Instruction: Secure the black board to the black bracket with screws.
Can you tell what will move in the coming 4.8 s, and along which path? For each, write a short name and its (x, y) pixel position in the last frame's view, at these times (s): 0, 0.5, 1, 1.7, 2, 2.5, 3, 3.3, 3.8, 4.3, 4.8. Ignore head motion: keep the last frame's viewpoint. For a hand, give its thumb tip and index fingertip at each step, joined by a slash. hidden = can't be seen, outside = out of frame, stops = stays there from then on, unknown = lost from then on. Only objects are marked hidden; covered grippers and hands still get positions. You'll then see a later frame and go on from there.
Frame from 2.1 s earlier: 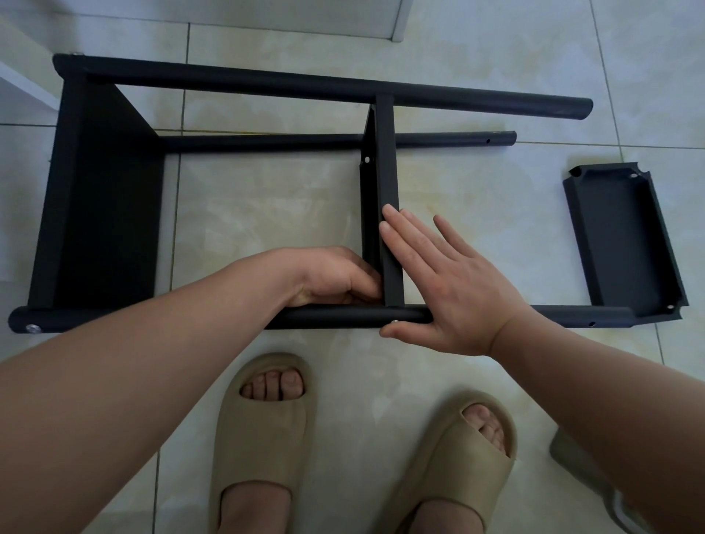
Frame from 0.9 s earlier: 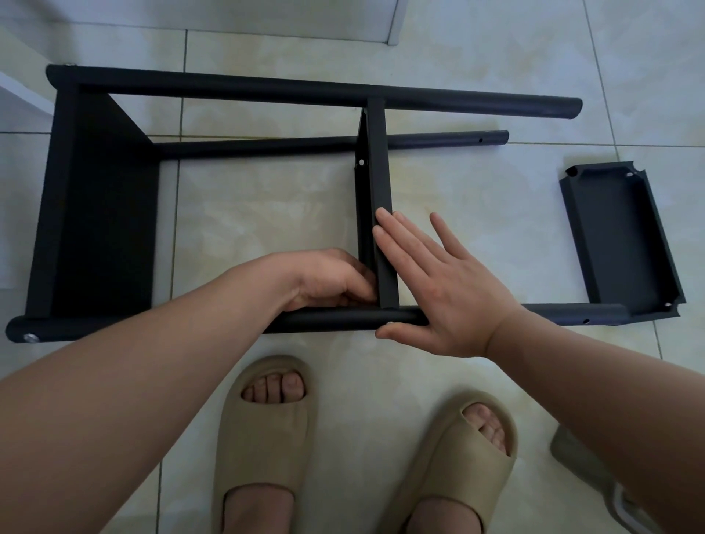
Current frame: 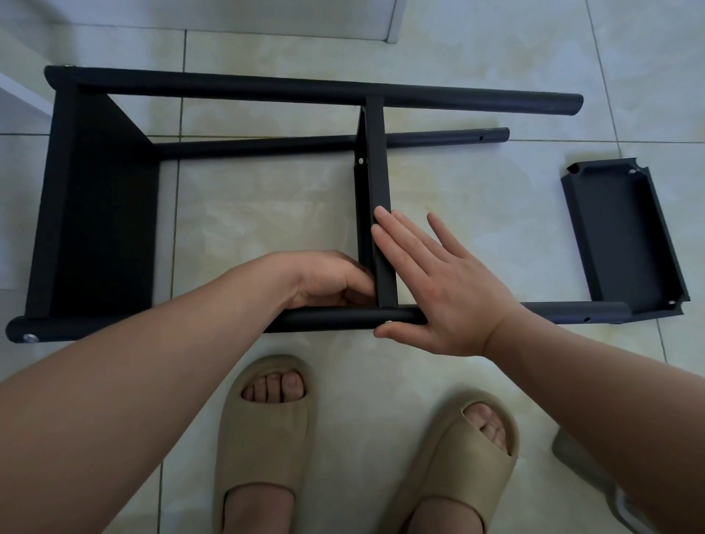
left hand: (372, 303)/(383, 306) (373, 303)/(381, 304) (371, 301)/(384, 298) (378, 303)/(388, 313) (369, 302)/(381, 299) (370, 303)/(384, 291) (372, 302)/(388, 294) (374, 302)/(386, 309) (368, 302)/(382, 298) (372, 302)/(387, 298) (372, 302)/(389, 298)

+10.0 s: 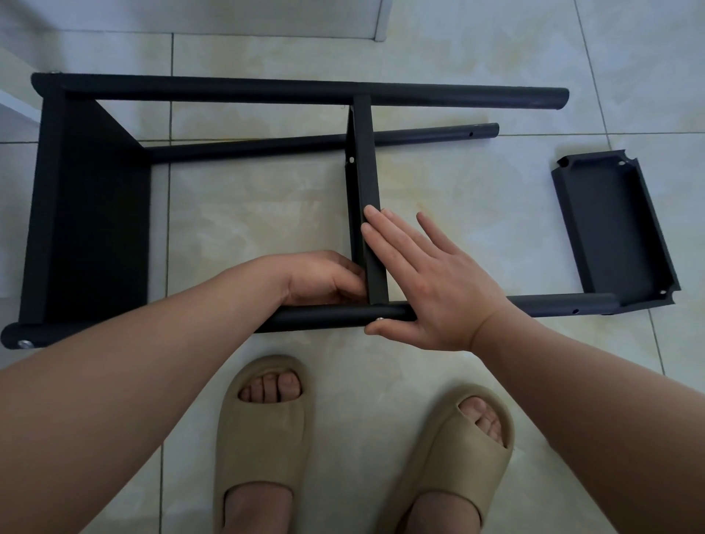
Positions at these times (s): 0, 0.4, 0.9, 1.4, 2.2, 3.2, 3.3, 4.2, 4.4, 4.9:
black metal shelf rack: (363, 193) (363, 193) (365, 196) (367, 211) (399, 251) (402, 289) (402, 288) (395, 140) (390, 136) (408, 342)
left hand: (364, 302)/(375, 304) (368, 301)/(378, 307) (347, 291)/(348, 299) (359, 296)/(317, 318) (379, 308)/(349, 304) (325, 177)/(299, 169) (327, 180)/(305, 175) (351, 78)/outside (332, 229)/(291, 183) (298, 185)/(308, 172)
right hand: (364, 318)/(372, 222) (364, 318)/(372, 222) (364, 324)/(368, 223) (458, 308)/(424, 254) (518, 293)/(496, 266) (572, 188)/(566, 143) (570, 187)/(562, 145) (497, 234)/(506, 187) (530, 202)/(527, 171) (605, 191)/(594, 150)

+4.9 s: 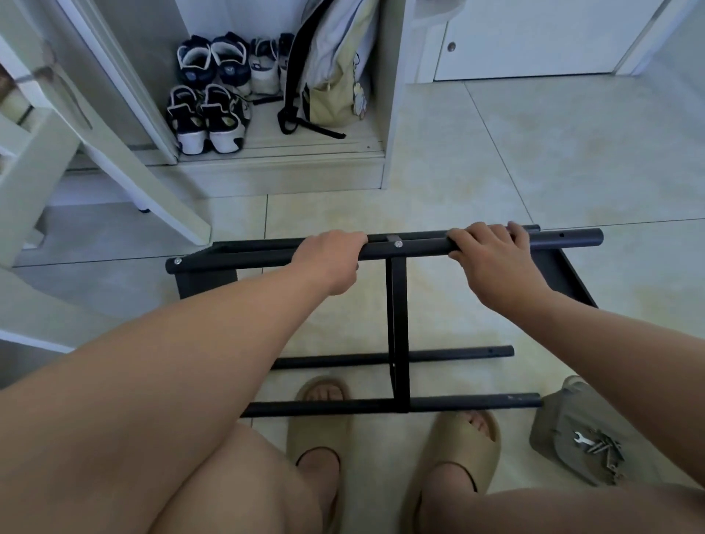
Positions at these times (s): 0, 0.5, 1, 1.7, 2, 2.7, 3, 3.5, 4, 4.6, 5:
black metal shelf rack: (398, 319) (389, 303) (385, 282) (383, 270) (382, 267) (380, 263) (379, 262) (378, 260) (377, 267) stops
left hand: (351, 257)/(355, 253) (354, 228)/(353, 221) (352, 218)/(351, 205) (398, 291)/(390, 308) (398, 291)/(389, 309) (396, 290)/(375, 311) (397, 293)/(378, 313) (409, 275)/(388, 256) (569, 392)/(578, 374) (557, 455)/(553, 447) (558, 455)/(556, 445)
right hand: (460, 253)/(459, 240) (431, 224)/(430, 219) (412, 219)/(414, 205) (401, 352)/(404, 335) (406, 339)/(408, 332) (411, 318)/(412, 312) (410, 318)/(410, 312) (445, 318)/(446, 290) (627, 430)/(626, 398) (605, 458)/(593, 437) (607, 446)/(601, 443)

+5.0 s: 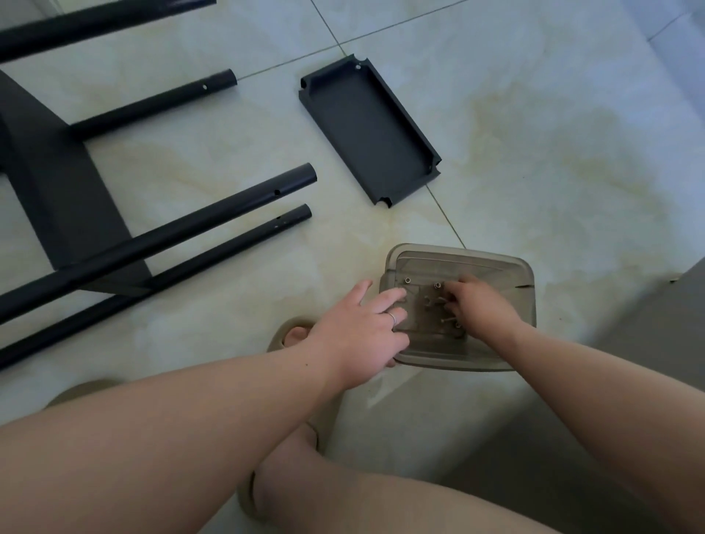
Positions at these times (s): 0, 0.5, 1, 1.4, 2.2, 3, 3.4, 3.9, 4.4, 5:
black metal shelf rack: (61, 182) (61, 182) (61, 182) (65, 177) (64, 177) (69, 176) (71, 176) (42, 167) (82, 201) (82, 201)
silver screw: hidden (365, 216) (73, 251) (90, 283) (69, 292) (72, 287) stops
left hand: (394, 352)/(394, 337) (262, 260)/(267, 234) outside (67, 226)/(88, 266) (75, 233)/(87, 269) (76, 233)/(93, 270) (77, 237)/(88, 265) (10, 198)/(5, 202) (324, 341)/(332, 317) (376, 338)/(379, 314)
right hand: (451, 300)/(447, 298) (375, 224)/(365, 216) (72, 263)/(57, 254) (107, 289)/(92, 284) (93, 306)/(78, 300) (88, 291)/(70, 295) (76, 282)/(85, 283) (136, 296)/(144, 270) (393, 306)/(388, 265) (426, 292)/(417, 276)

